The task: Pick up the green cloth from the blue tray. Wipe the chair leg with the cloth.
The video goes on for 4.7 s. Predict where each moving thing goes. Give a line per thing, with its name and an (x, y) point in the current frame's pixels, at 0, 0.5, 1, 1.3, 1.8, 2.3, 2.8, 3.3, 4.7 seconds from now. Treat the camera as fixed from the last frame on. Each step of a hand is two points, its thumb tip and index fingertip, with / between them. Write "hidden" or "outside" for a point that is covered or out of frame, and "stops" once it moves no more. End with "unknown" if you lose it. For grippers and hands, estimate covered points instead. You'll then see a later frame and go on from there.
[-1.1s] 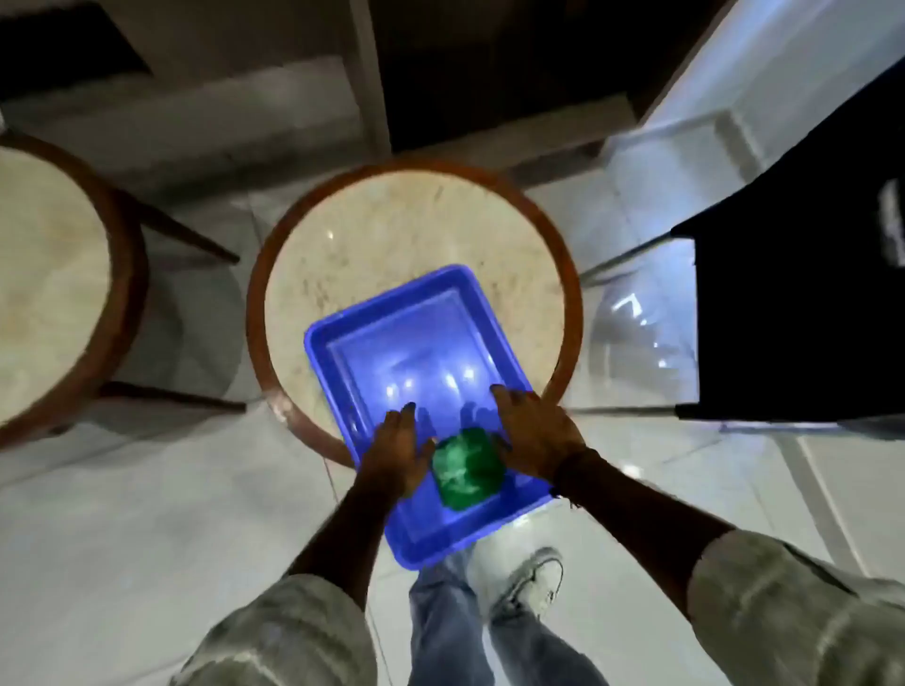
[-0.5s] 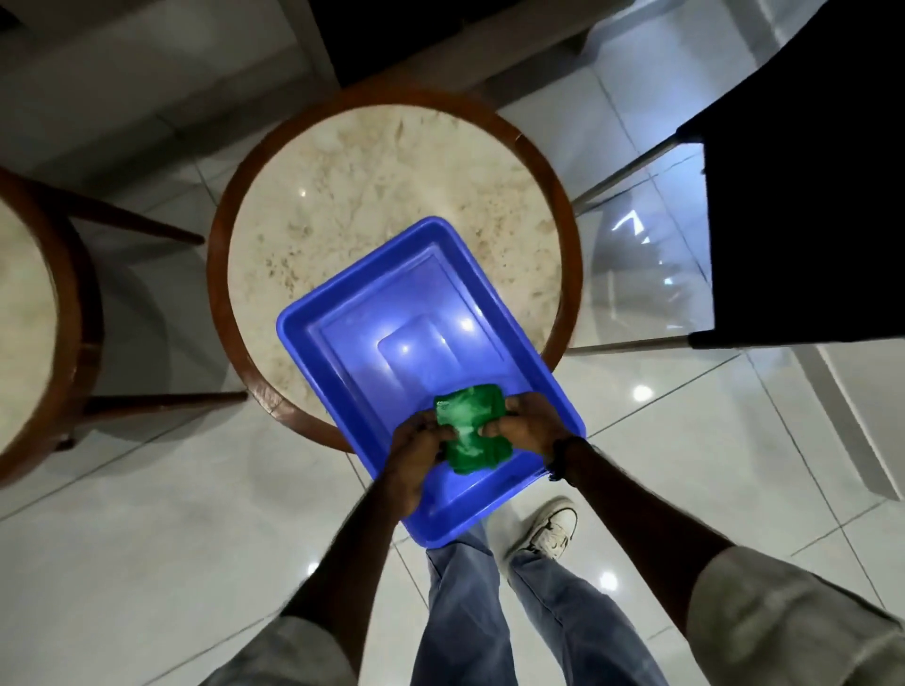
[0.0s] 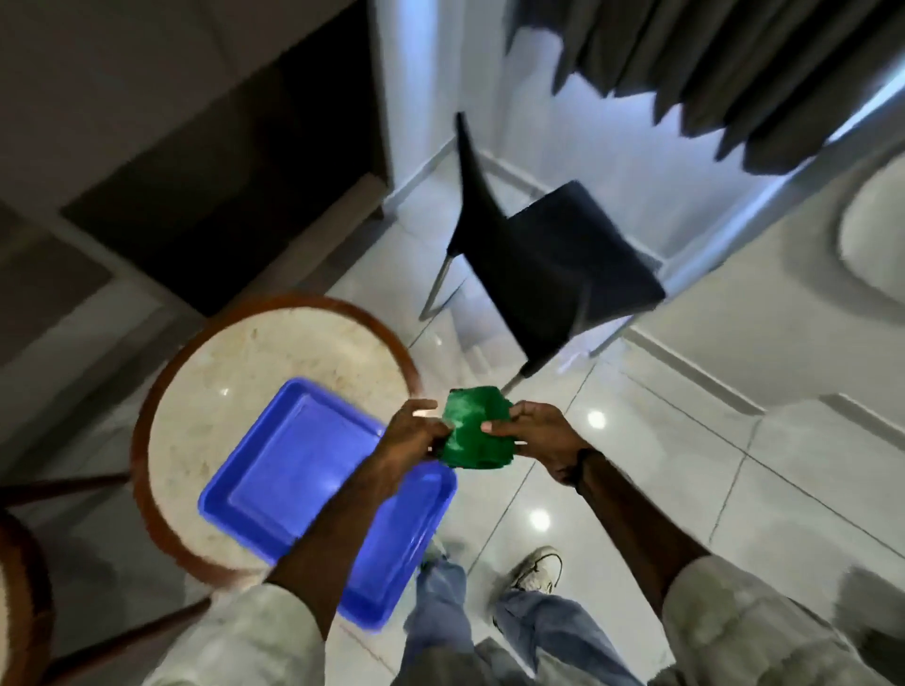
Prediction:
green cloth: (477, 427) (708, 432) (808, 401) (795, 359) (762, 357) (706, 402) (562, 430) (544, 390) (526, 388)
left hand: (449, 428)/(444, 409) (654, 397)/(660, 406) (759, 362)/(775, 381) (746, 301)/(767, 335) (740, 343)/(734, 340) (679, 366)/(681, 377) (571, 346)/(566, 338) (569, 344)/(568, 338) (566, 340)/(564, 338)
right hand: (485, 435)/(506, 425) (704, 430)/(712, 426) (820, 402)/(813, 410) (846, 373)/(791, 378) (767, 364)/(748, 375) (689, 392)/(681, 398) (553, 421)/(546, 428) (533, 384)/(532, 396) (516, 387)/(513, 393)

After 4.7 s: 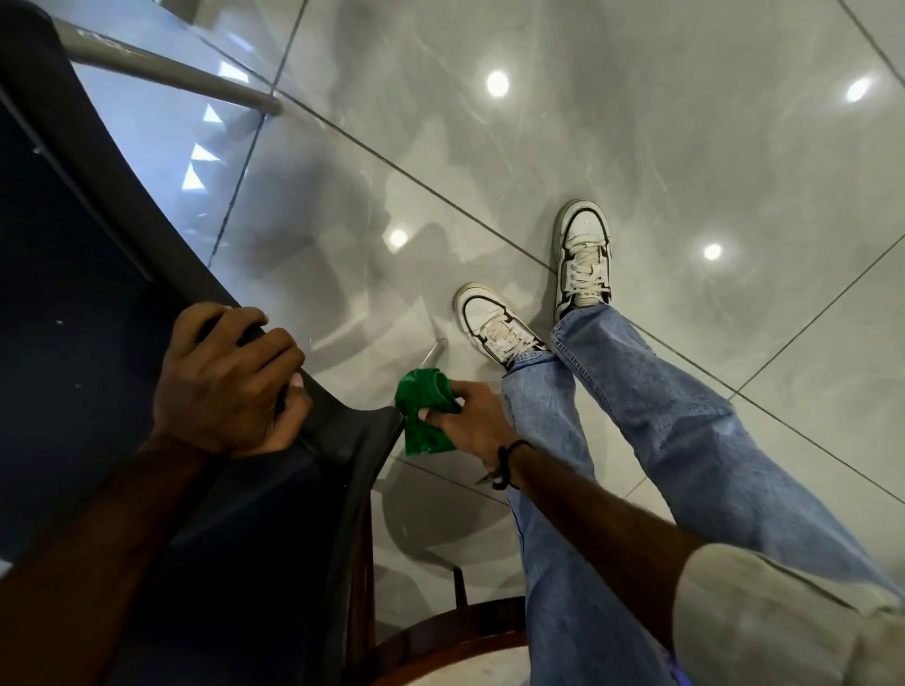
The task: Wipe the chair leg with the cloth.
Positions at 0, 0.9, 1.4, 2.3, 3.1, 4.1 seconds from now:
green cloth: (426, 407) (494, 352) (438, 242) (83, 6) (120, 27) outside
left hand: (292, 368)/(283, 353) (290, 367)/(281, 354) (201, 240)/(167, 221) (163, 232)/(165, 220) (170, 235)/(174, 226) outside/(393, 59)
right hand: (421, 412)/(428, 395) (505, 355)/(489, 348) (444, 242)/(439, 227) (67, 13)/(114, 1) (116, 35)/(143, 14) outside

